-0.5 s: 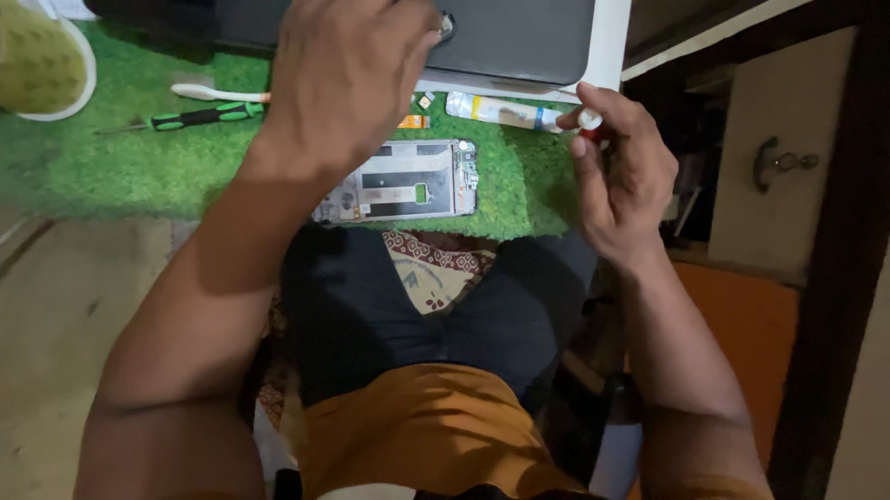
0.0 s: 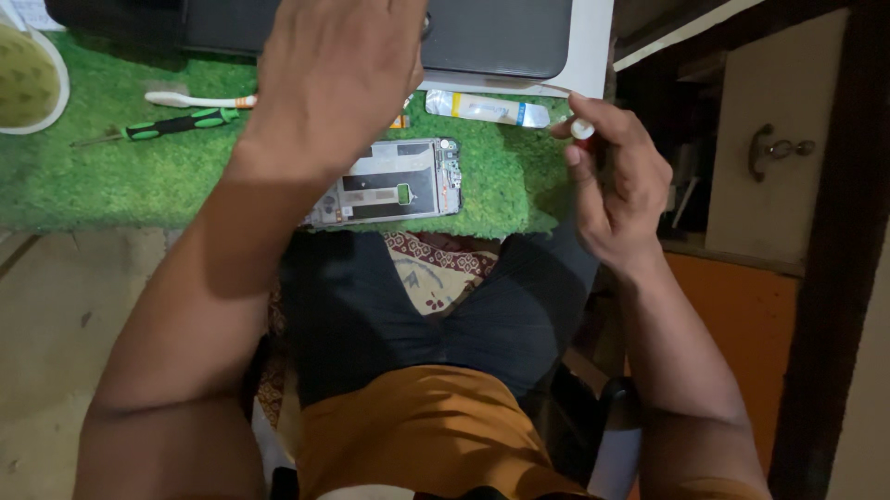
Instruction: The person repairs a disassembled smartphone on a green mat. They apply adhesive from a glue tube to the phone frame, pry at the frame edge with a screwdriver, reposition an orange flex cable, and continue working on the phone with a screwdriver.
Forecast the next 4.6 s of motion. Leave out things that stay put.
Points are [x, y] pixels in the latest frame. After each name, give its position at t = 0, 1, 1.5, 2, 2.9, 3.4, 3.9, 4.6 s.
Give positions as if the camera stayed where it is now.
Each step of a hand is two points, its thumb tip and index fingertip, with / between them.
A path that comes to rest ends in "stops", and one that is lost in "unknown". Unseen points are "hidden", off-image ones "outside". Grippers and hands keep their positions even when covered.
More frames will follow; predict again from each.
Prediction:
red and white precision screwdriver: [581, 133] [568, 193] [534, 164] [539, 162] [552, 115] [548, 115] stops
left hand: [395, 32]/[403, 21] [504, 151]/[503, 156] [453, 214]/[464, 162] [454, 219]/[465, 162] [446, 227]/[464, 173] [449, 223]/[467, 168] [444, 227]/[465, 172] [440, 224]/[465, 174]
right hand: [574, 140]/[577, 102] [517, 161]/[524, 147] [499, 168]/[489, 149] [504, 168]/[485, 150] [559, 117]/[602, 52] [554, 114]/[586, 58] [550, 117]/[582, 54] [547, 116]/[580, 62]

